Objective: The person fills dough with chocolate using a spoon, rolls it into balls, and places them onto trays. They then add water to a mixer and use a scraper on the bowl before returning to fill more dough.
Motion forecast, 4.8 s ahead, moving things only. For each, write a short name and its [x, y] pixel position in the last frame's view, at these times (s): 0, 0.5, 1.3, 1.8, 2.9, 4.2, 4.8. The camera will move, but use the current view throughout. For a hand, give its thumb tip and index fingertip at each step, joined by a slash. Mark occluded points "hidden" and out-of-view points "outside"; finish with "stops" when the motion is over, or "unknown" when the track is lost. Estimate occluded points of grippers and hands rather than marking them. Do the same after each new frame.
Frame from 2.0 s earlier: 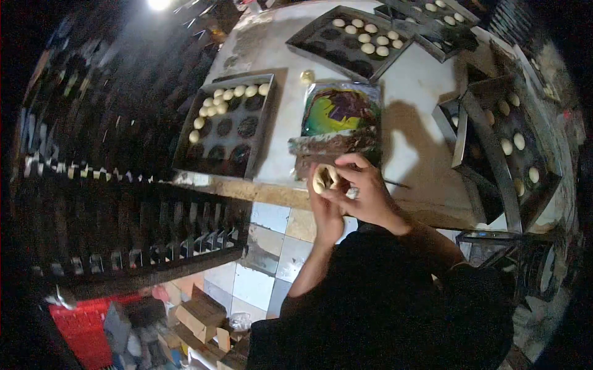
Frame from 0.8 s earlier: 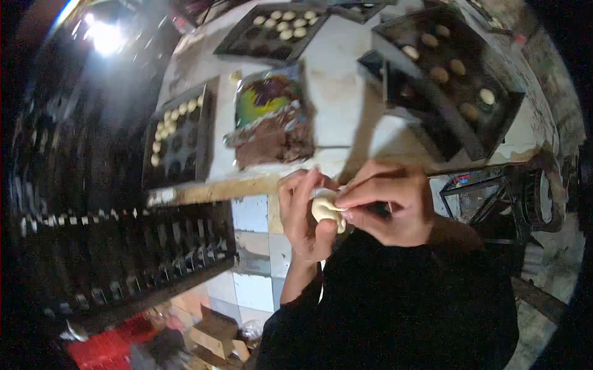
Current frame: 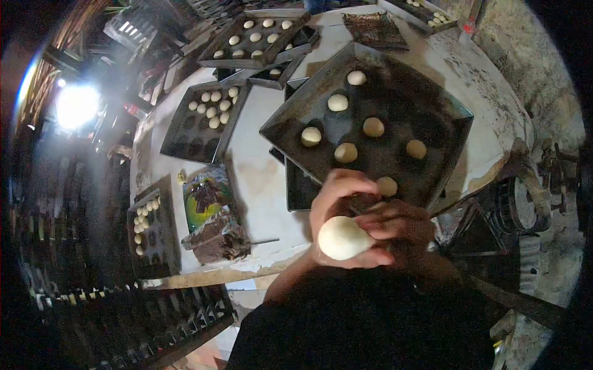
pale dough ball: [344, 238] [371, 176] [388, 118] [393, 98] stops
pale dough ball: [145, 224] [145, 224] [145, 224] [133, 219] [204, 302] [214, 258] [180, 281]
thin metal spoon: [261, 241] [261, 241] hidden hidden hidden [234, 249] [258, 238]
left hand: [389, 255]/[362, 188] [388, 200]/[387, 177] [155, 252]/[154, 250] [134, 211]/[134, 213] [203, 307]/[208, 298] [196, 263]/[203, 254] [185, 295]/[165, 287]
right hand: [366, 241]/[359, 223] [377, 174]/[367, 163] [319, 120]/[317, 96] [226, 197]/[231, 192] [192, 291]/[193, 282] [235, 251]/[224, 247] [170, 295]/[168, 287]

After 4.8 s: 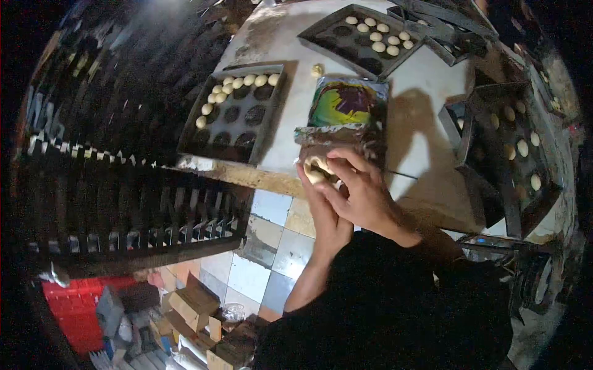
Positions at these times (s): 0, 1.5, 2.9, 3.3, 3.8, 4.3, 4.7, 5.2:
pale dough ball: [317, 169] [461, 184] [546, 172] stops
pale dough ball: [201, 122] [201, 122] [203, 119] [336, 89] [434, 143] [329, 241] [318, 251] [305, 195]
thin metal spoon: [398, 174] [398, 174] hidden hidden hidden hidden [391, 171] [376, 179]
left hand: [343, 191]/[302, 165] [526, 176]/[519, 173] [209, 116]/[200, 124] [340, 104]/[310, 66] [423, 157]/[413, 129] [332, 238]/[344, 233] [305, 246]/[321, 239] [293, 195]/[300, 187]
right hand: [324, 180]/[328, 166] [532, 191]/[534, 177] [521, 167]/[524, 164] [354, 101]/[351, 89] [435, 134]/[426, 127] [336, 219]/[328, 210] [398, 173]/[394, 163] [385, 181]/[378, 179]

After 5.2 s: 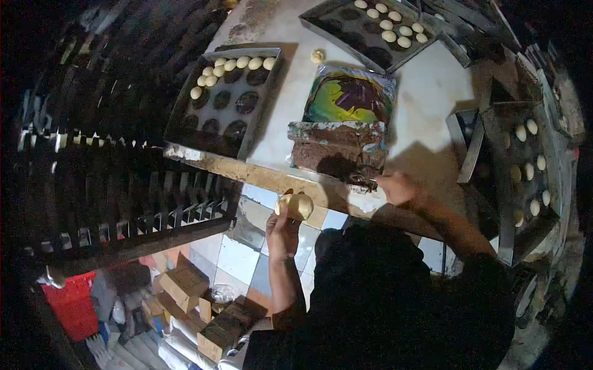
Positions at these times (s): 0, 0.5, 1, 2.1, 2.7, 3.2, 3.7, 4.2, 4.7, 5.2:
pale dough ball: [296, 205] [346, 167] [302, 205] [220, 260] [208, 156] [186, 140] [206, 127] stops
pale dough ball: [196, 92] [196, 92] [196, 92] [196, 92] [196, 92] [196, 92] [196, 92] [226, 90] [268, 145] [262, 264]
thin metal spoon: [372, 182] [378, 172] [395, 180] stops
left hand: [282, 206]/[290, 194] [325, 169]/[337, 163] [298, 205]/[300, 183] [213, 270]/[237, 250] [232, 136]/[228, 138] [192, 170]/[190, 160] [172, 110]/[176, 108] [234, 101]/[225, 88] [275, 156]/[272, 137] [272, 254]/[285, 250]
right hand: [382, 187]/[375, 183] [393, 185]/[386, 169] [329, 193]/[328, 186] [234, 259]/[235, 241] [231, 152]/[224, 145] [180, 138]/[182, 131] [178, 128]/[177, 111] [264, 115]/[270, 110] [274, 149]/[270, 126] [262, 245]/[262, 230]

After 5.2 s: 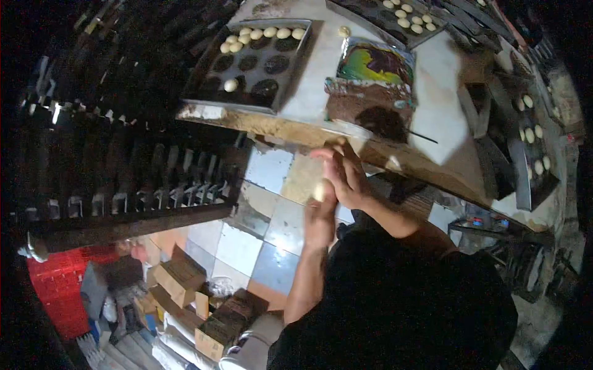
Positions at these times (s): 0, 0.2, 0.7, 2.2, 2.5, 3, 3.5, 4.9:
pale dough ball: [322, 191] [355, 211] [334, 158] [327, 165] [288, 260] [279, 177] [265, 88] [246, 57]
pale dough ball: [225, 47] [225, 47] [225, 47] [225, 47] [225, 47] [225, 47] [225, 47] [216, 32]
left hand: [327, 186]/[338, 185] [337, 205]/[352, 200] [329, 156]/[333, 143] [351, 186]/[302, 161] [293, 283]/[282, 259] [248, 190]/[278, 160] [305, 48]/[281, 35] [226, 30]/[217, 32]
right hand: [328, 162]/[319, 154] [375, 165]/[370, 163] [426, 138]/[413, 123] [344, 173]/[345, 155] [299, 271]/[293, 246] [286, 163]/[283, 140] [286, 68]/[279, 59] [279, 55]/[283, 48]

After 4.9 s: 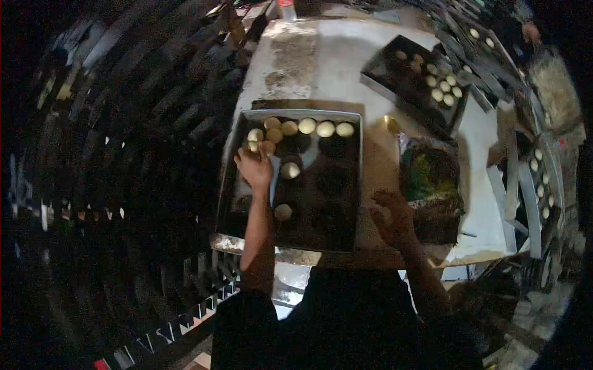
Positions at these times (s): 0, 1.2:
pale dough ball: [253, 147] [420, 319]
left hand: [265, 142]/[250, 142] [412, 323]/[420, 316]
right hand: [371, 209]/[372, 196] [430, 311]/[415, 306]

